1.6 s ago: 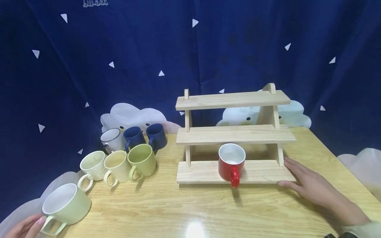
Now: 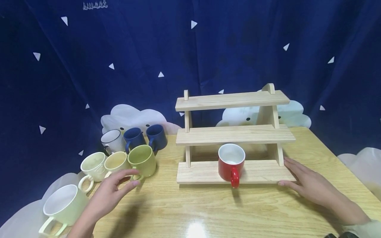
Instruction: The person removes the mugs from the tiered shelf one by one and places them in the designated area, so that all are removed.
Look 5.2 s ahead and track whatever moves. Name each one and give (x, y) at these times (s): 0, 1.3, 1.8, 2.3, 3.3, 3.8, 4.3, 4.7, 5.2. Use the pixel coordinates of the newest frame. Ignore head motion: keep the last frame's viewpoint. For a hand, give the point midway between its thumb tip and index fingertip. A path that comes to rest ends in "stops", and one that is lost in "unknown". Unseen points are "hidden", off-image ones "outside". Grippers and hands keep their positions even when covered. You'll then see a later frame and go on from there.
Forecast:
red mug with white interior: (232, 163) (232, 163) (232, 163) (231, 163) (224, 161) (220, 164) (213, 168) (205, 173) (190, 177)
left hand: (141, 177) (220, 182) (236, 186) (238, 184) (215, 172) (211, 172) (202, 174) (193, 179) (179, 184)

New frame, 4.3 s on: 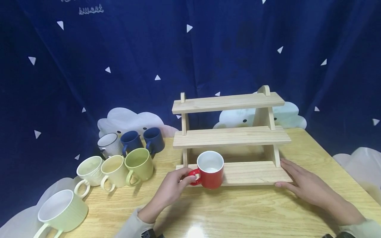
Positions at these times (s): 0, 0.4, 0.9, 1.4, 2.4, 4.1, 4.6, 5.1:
red mug with white interior: (210, 170) (203, 176) (188, 180) (168, 185) (131, 194) (94, 204) stops
left hand: (199, 177) (190, 182) (176, 187) (155, 194) (116, 205) (84, 221) (89, 223) unknown

